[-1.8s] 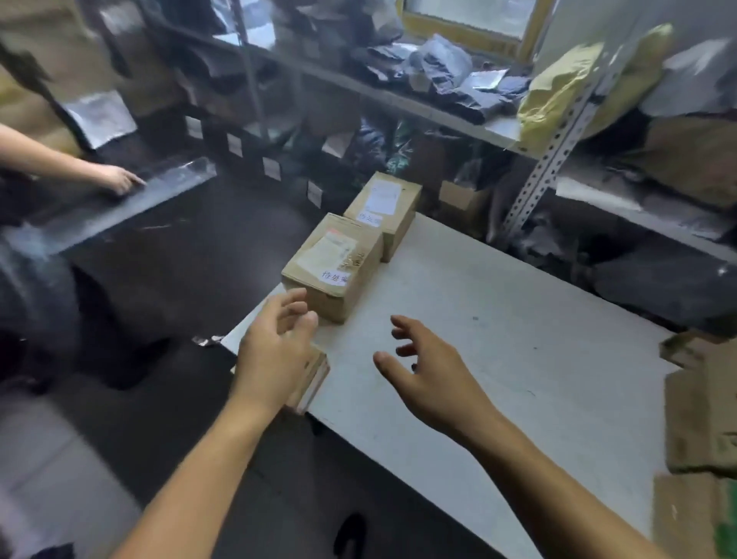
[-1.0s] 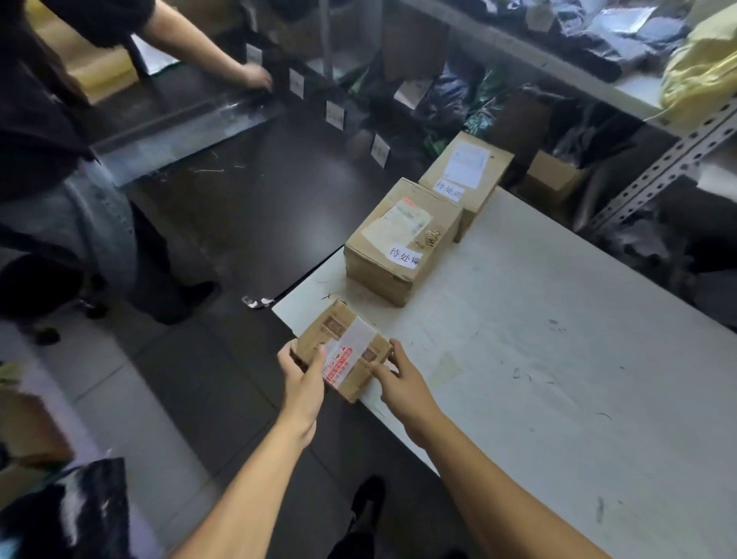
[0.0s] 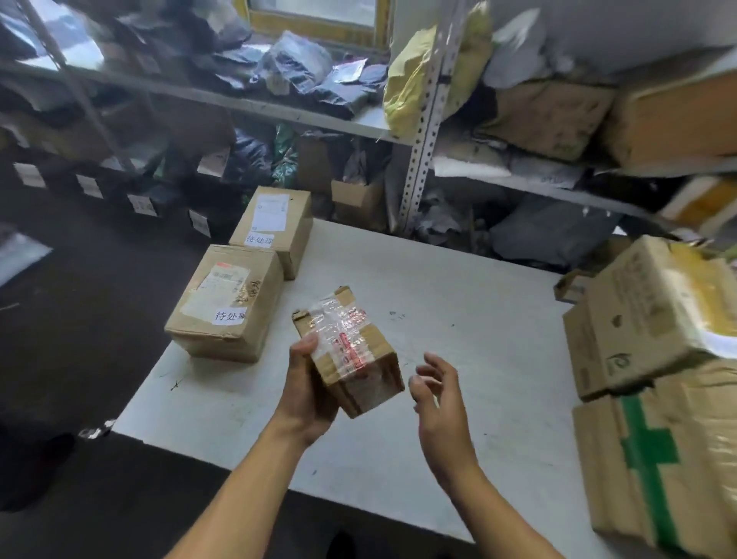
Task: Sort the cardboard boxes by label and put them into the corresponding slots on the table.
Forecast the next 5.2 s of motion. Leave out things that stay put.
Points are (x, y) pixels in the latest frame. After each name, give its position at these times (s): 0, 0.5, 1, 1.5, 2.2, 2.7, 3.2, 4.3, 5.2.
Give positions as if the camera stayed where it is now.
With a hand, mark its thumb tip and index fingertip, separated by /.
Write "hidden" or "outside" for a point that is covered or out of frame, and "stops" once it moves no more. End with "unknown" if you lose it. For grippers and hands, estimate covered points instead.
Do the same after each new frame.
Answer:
small cardboard box with red-printed tape, labeled 已完成: (348, 352) (486, 348) (637, 370) outside outside outside outside outside outside
left hand: (323, 330)/(353, 324) (435, 325)/(464, 327) (578, 340)/(592, 322) outside outside outside outside outside outside
right hand: (410, 368)/(420, 351) (516, 372)/(485, 352) (651, 396)/(627, 338) outside outside outside outside outside outside

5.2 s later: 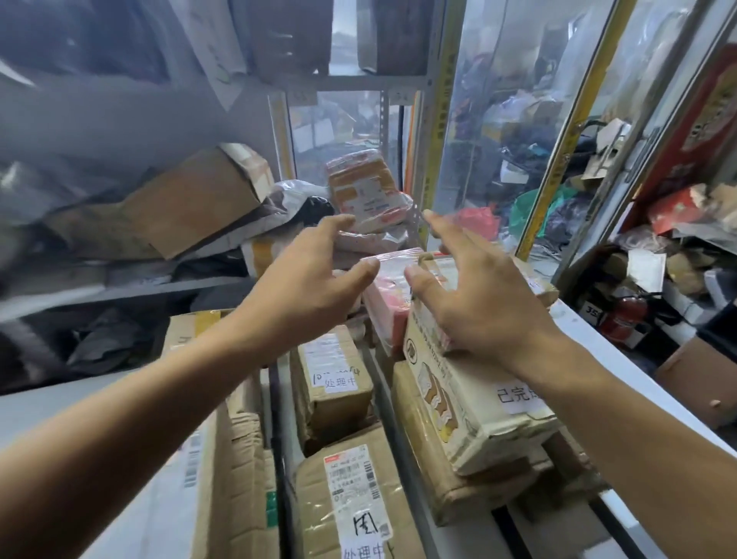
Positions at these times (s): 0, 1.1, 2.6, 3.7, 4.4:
worn cardboard box with cream shipping label and 待处理 tag: outside outside outside outside (164, 321)
left hand: (377, 256)/(359, 211) outside outside outside (121, 322)/(132, 337)
right hand: (407, 265)/(423, 207) outside outside outside (193, 319)/(208, 327)

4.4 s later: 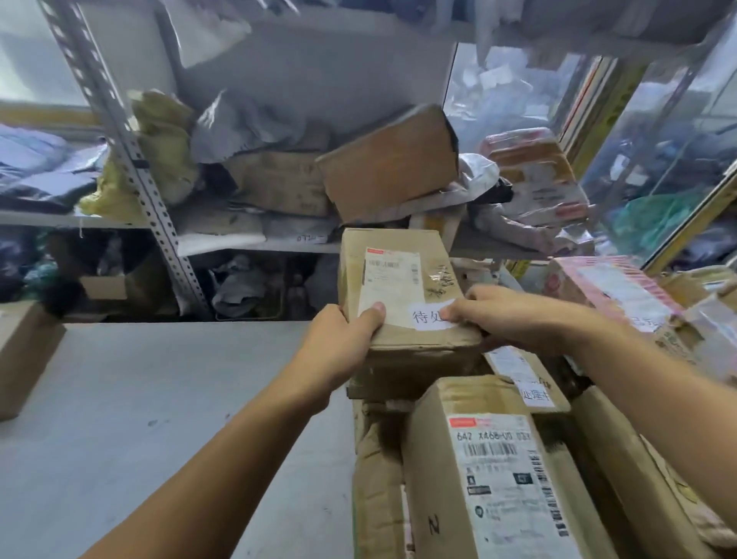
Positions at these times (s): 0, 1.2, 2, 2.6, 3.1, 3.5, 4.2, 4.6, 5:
worn cardboard box with cream shipping label and 待处理 tag: (403, 302) (406, 318) stops
neat cardboard box with white shipping label and 待处理 tag: (23, 355) (23, 355) (23, 355) (23, 355) (19, 363) (43, 382) (155, 415) (184, 429) (233, 391)
left hand: (377, 298)/(366, 312) (359, 310)/(322, 267) outside outside outside outside outside outside outside
right hand: (436, 306)/(443, 316) (430, 312)/(434, 262) outside outside/(9, 355) outside outside (84, 535)/(133, 466) outside/(183, 521) outside/(242, 474)

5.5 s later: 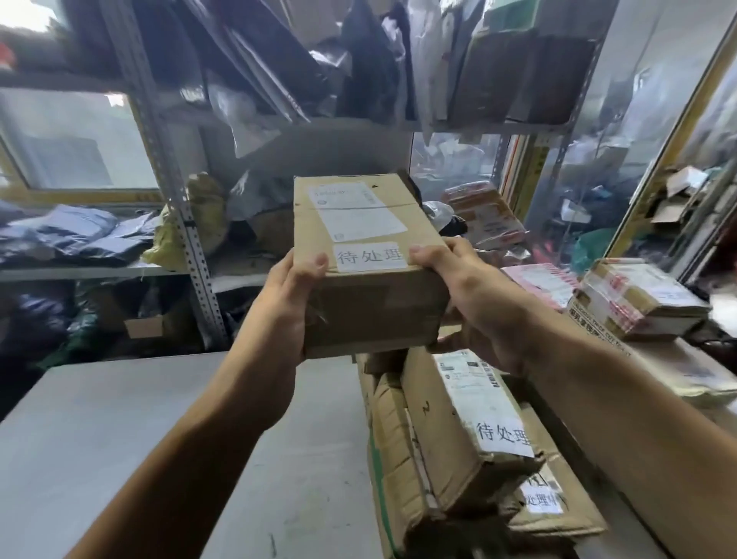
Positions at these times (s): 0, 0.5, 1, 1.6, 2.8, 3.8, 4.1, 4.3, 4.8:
neat cardboard box with white shipping label and 待处理 tag: (366, 259) (415, 223) (411, 256) (413, 262) (417, 262) (424, 263) stops
long cardboard box marked 2 with large 待处理 tag: (470, 421) (470, 421) (470, 421) (470, 421) (470, 421) (470, 421) (467, 412) (460, 413) (456, 413)
left hand: (316, 256)/(327, 249) (391, 214)/(393, 218) (386, 254)/(392, 252) (387, 260)/(390, 253) (397, 255)/(388, 254) (399, 301)/(353, 292) (455, 359)/(422, 341) (464, 365)/(430, 344) (453, 371)/(424, 347)
right hand: (412, 244)/(413, 245) (446, 213)/(444, 215) (436, 251)/(435, 250) (439, 259)/(439, 257) (459, 251)/(436, 261) (493, 286)/(455, 291) (499, 339)/(465, 341) (494, 345)/(466, 340) (487, 343)/(462, 339)

